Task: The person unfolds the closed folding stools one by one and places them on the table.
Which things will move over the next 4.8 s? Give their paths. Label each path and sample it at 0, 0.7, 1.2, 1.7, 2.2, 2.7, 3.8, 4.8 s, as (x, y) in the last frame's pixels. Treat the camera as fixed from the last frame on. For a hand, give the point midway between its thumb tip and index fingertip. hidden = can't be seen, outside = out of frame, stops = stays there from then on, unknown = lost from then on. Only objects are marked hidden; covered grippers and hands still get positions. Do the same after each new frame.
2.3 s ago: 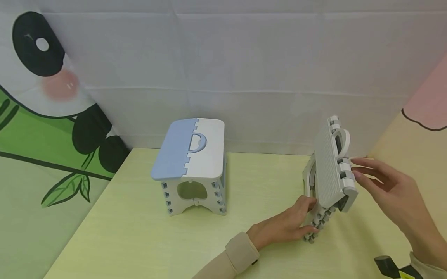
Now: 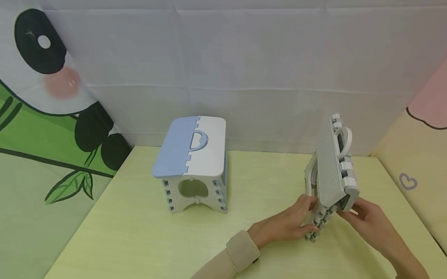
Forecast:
left hand: (313, 215) (312, 216) (313, 216) (313, 215) (312, 216) (313, 214) (306, 213) (302, 210)
right hand: (328, 204) (322, 208) (320, 211) (320, 211) (318, 210) (318, 210) (322, 213) (329, 212)

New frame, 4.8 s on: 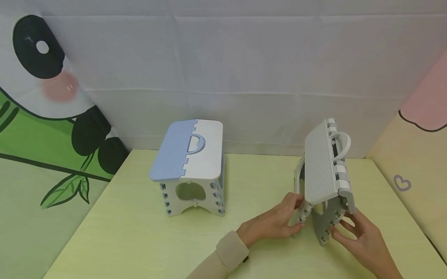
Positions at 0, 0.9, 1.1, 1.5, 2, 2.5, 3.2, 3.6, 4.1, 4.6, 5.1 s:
left hand: (298, 211) (293, 210) (292, 209) (291, 209) (289, 208) (288, 208) (286, 207) stops
right hand: (324, 214) (330, 213) (331, 213) (334, 214) (336, 215) (338, 216) (341, 217) (341, 217) (342, 217) stops

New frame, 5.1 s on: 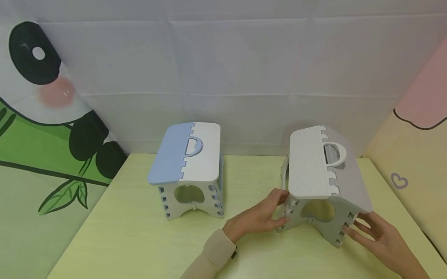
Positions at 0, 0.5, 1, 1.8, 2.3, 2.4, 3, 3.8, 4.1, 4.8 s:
left hand: (283, 207) (281, 206) (279, 199) (275, 187) (276, 181) (276, 181) (291, 184) (306, 192) stops
right hand: (342, 217) (342, 217) (346, 216) (358, 207) (369, 198) (370, 197) (365, 191) (343, 196) (341, 198) (341, 200)

